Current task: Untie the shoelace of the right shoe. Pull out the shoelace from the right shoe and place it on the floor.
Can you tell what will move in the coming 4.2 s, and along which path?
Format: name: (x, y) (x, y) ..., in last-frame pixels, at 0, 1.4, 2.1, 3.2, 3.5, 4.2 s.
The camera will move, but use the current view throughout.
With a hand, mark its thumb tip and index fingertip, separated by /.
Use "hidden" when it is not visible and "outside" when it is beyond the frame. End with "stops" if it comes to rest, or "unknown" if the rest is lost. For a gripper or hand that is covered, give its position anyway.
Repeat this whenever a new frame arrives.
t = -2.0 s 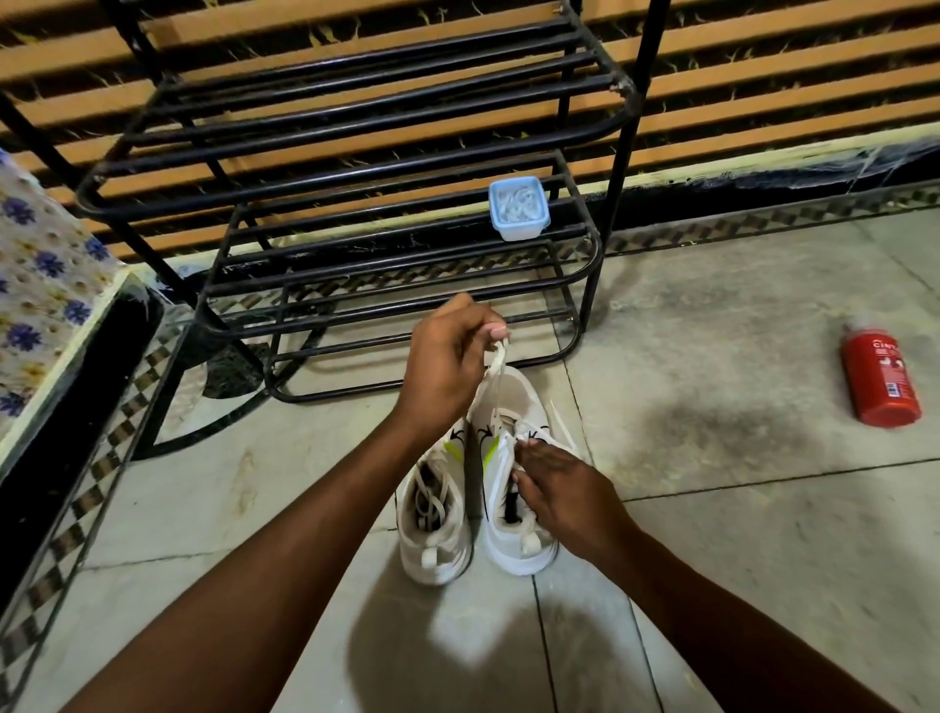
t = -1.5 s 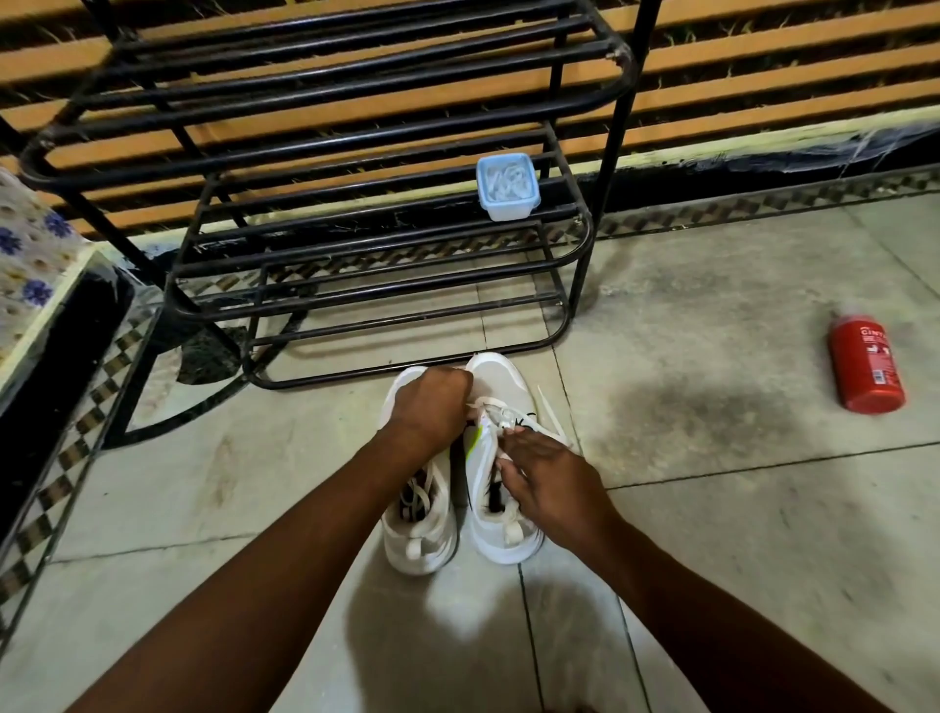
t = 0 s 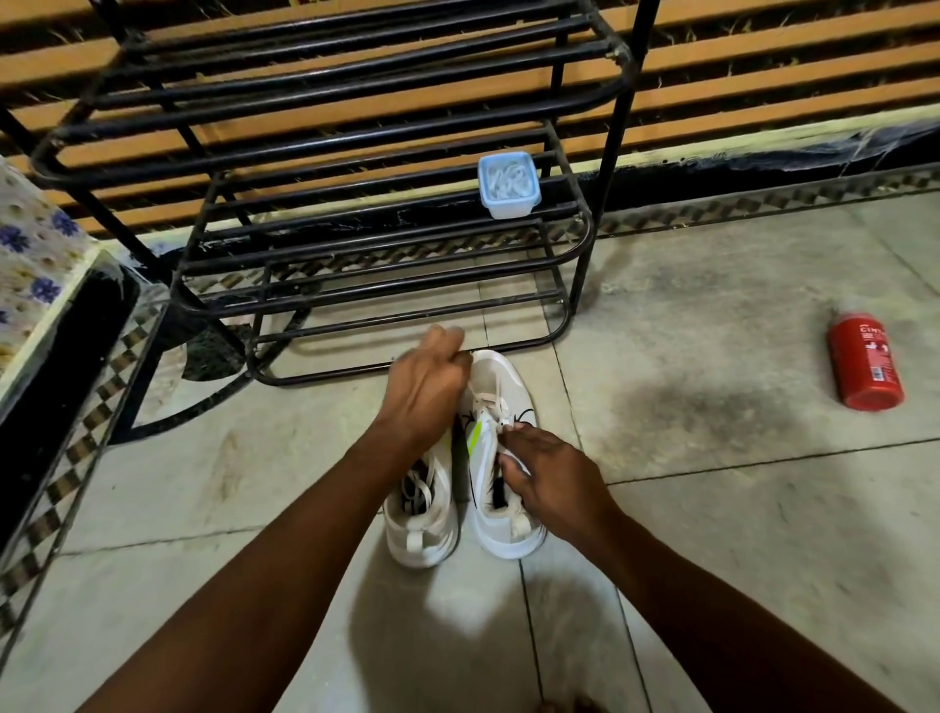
white shoelace: (482, 404) (478, 411) (459, 405) (599, 400) (650, 420) (650, 426)
left hand: (458, 366)/(458, 369) (463, 407)/(470, 392) (442, 382)/(450, 380) (578, 335)/(594, 349) (648, 369)/(664, 375) (635, 452)/(624, 444)
right hand: (507, 457)/(502, 434) (503, 460)/(505, 434) (520, 470)/(514, 417) (630, 411)/(627, 396) (692, 420)/(688, 398) (679, 456)/(673, 442)

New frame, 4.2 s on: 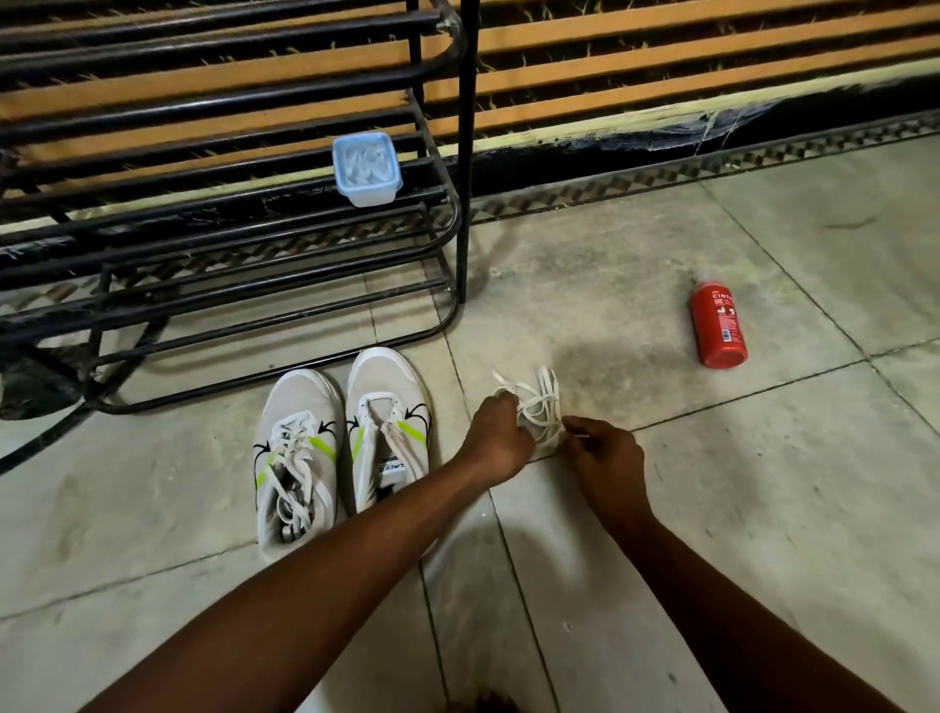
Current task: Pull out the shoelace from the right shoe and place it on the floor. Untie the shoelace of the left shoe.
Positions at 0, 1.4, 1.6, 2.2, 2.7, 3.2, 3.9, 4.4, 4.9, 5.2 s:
white sneaker with neon green stripes: (389, 445) (389, 445) (390, 459) (417, 452) (406, 456) stops
white sneaker with neon green stripes: (298, 468) (298, 468) (298, 468) (298, 468) (300, 485) (297, 485) (302, 486) stops
white shoelace: (294, 463) (294, 463) (294, 463) (294, 463) (294, 463) (291, 466) (289, 471) (288, 466) (272, 456) (293, 473)
left hand: (523, 437)/(517, 428) (411, 442)/(427, 414) (362, 462)/(366, 430) (387, 460)/(383, 467) (278, 491)/(279, 455) (280, 472)/(271, 475) (279, 460)/(278, 464) (266, 422)/(264, 431) (165, 392)/(173, 386) (291, 469)/(293, 461)
right hand: (566, 434)/(560, 421) (480, 434)/(480, 421) (412, 452)/(416, 431) (444, 460)/(445, 434) (351, 482)/(349, 450) (315, 494)/(310, 466) (319, 487)/(306, 449) (336, 486)/(315, 449) (334, 493)/(310, 458) (337, 489)/(314, 461)

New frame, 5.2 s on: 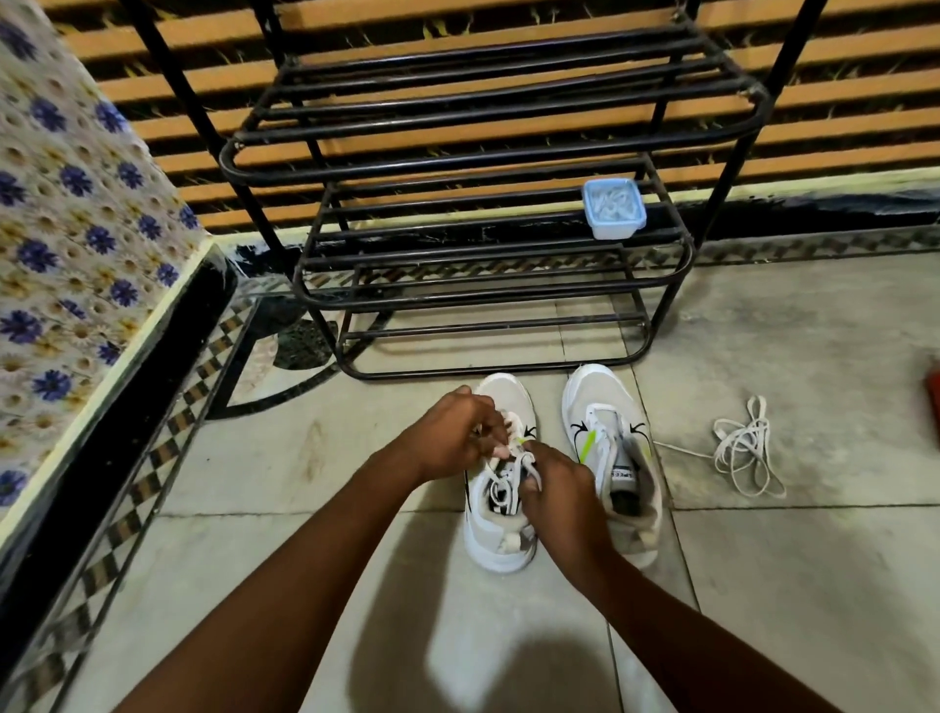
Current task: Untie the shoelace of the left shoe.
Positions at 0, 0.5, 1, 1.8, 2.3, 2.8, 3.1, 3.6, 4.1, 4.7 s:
white shoelace: (505, 456) (492, 441) (497, 448) (494, 447) (490, 447) (501, 453) (495, 454) stops
left hand: (503, 452)/(505, 446) (394, 387)/(396, 384) (470, 421)/(481, 427) (439, 414)/(453, 410) (451, 418)/(464, 409) (479, 453)/(483, 451) (459, 438)/(468, 437) (494, 486)/(480, 436) (487, 485)/(483, 438) (489, 483)/(484, 444)
right hand: (538, 481)/(520, 451) (533, 481)/(517, 446) (531, 484)/(520, 447) (526, 478)/(513, 451) (522, 478)/(514, 460) (527, 485)/(515, 452) (527, 482)/(508, 437) (509, 471)/(492, 435) (541, 428)/(533, 425) (502, 440)/(526, 451)

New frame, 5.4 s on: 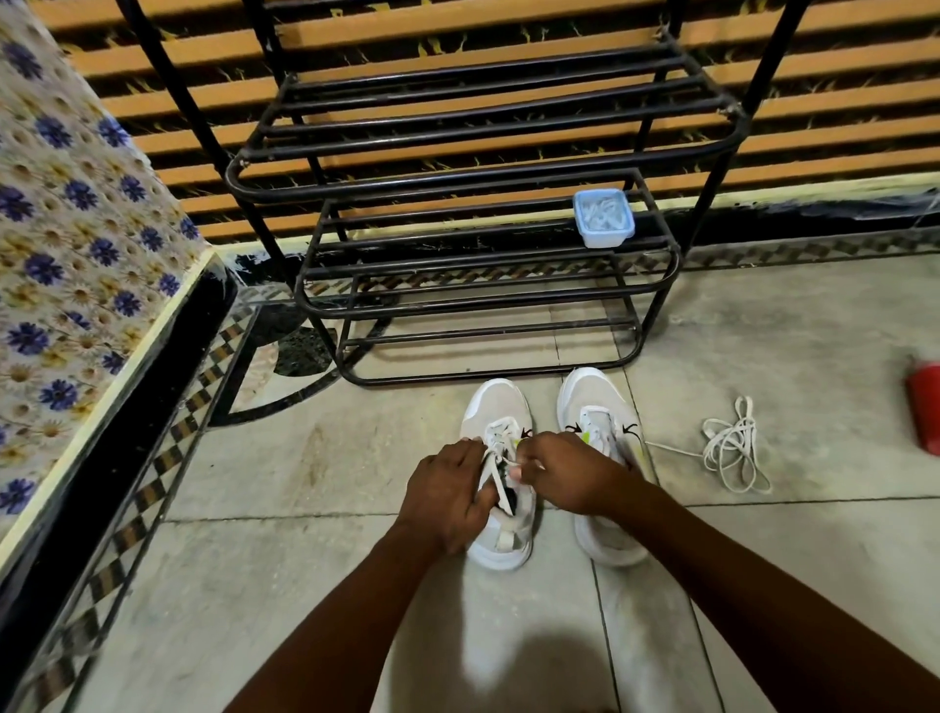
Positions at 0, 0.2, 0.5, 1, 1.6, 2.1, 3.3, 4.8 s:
white shoelace: (501, 456) (502, 457) (501, 458) (502, 454) (513, 438) (504, 449) (510, 442) (504, 439)
left hand: (492, 484)/(484, 451) (493, 483)/(489, 451) (497, 483)/(487, 447) (498, 482)/(488, 446) (501, 479)/(487, 450) (500, 477)/(486, 446) (498, 462)/(487, 456) (497, 426)/(485, 414)
right hand: (510, 470)/(526, 479) (522, 476)/(542, 493) (522, 461)/(531, 476) (523, 449)/(526, 430) (562, 382)/(554, 414) (545, 445)/(533, 449) (551, 449)/(562, 452) (525, 474)/(521, 464)

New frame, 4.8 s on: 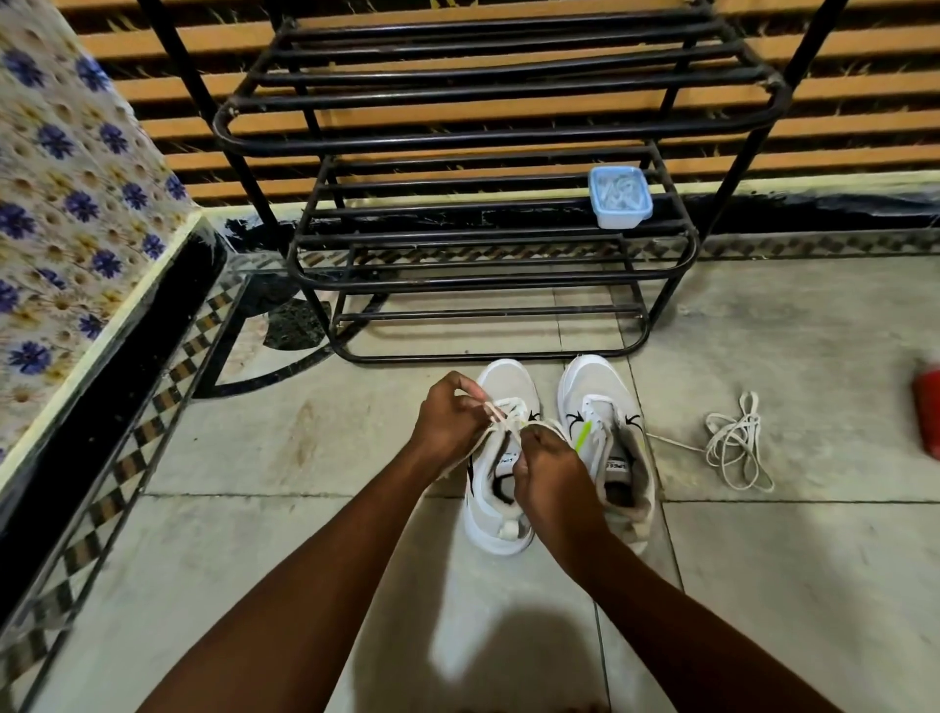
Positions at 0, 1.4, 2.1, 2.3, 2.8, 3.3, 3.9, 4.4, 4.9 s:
white shoelace: (502, 425) (500, 428) (500, 426) (494, 424) (495, 420) (492, 418) (503, 417) (508, 424) (483, 425)
left hand: (496, 411)/(483, 398) (508, 414)/(503, 405) (507, 417)/(501, 409) (477, 391)/(491, 387) (499, 375)/(493, 368) (458, 383)/(474, 369) (504, 419)/(505, 411) (499, 431)/(503, 423) (452, 396)/(453, 402)
right hand: (523, 462)/(518, 452) (543, 470)/(536, 464) (541, 469)/(532, 463) (539, 467)/(532, 462) (541, 466)/(529, 462) (534, 466)/(529, 467) (527, 464)/(524, 444) (535, 470)/(525, 441) (537, 463)/(529, 427)

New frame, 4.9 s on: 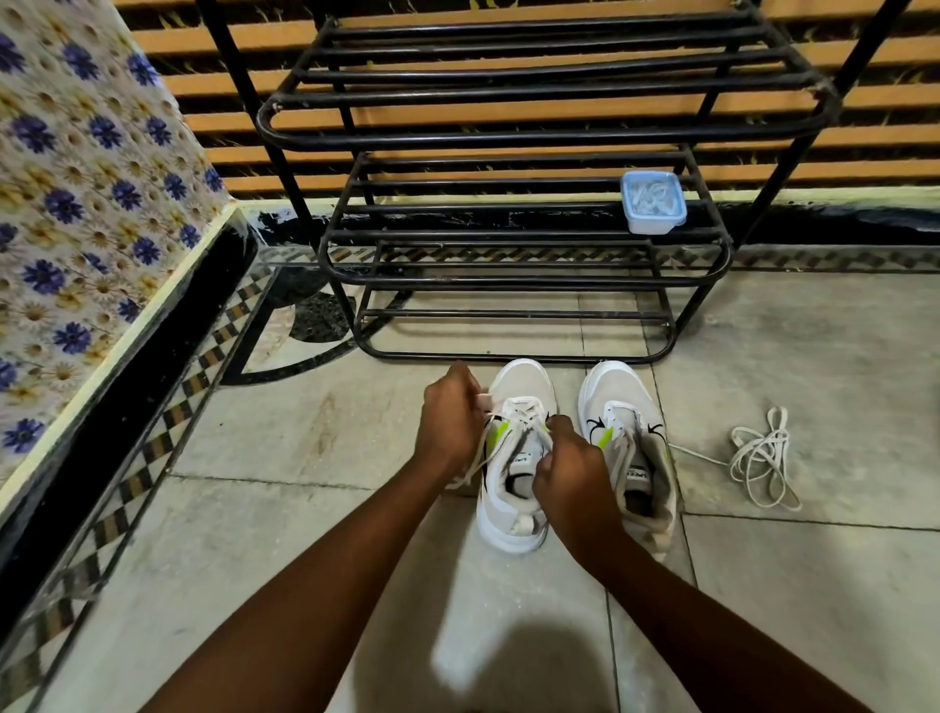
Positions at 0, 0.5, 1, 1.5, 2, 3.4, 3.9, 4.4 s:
white shoelace: (504, 425) (509, 417) (514, 421) (521, 419) (532, 419) (531, 417) (555, 418) (524, 421)
left hand: (474, 395)/(475, 400) (519, 472)/(506, 402) (515, 470)/(502, 408) (517, 465)/(499, 408) (520, 463)/(503, 406) (524, 448)/(506, 407) stops
right hand: (556, 467)/(549, 430) (539, 438)/(530, 426) (537, 412)/(533, 409) (540, 424)/(554, 436) (551, 416)/(566, 437) (560, 427)/(560, 426) (608, 372)/(609, 378) (540, 430)/(550, 435)

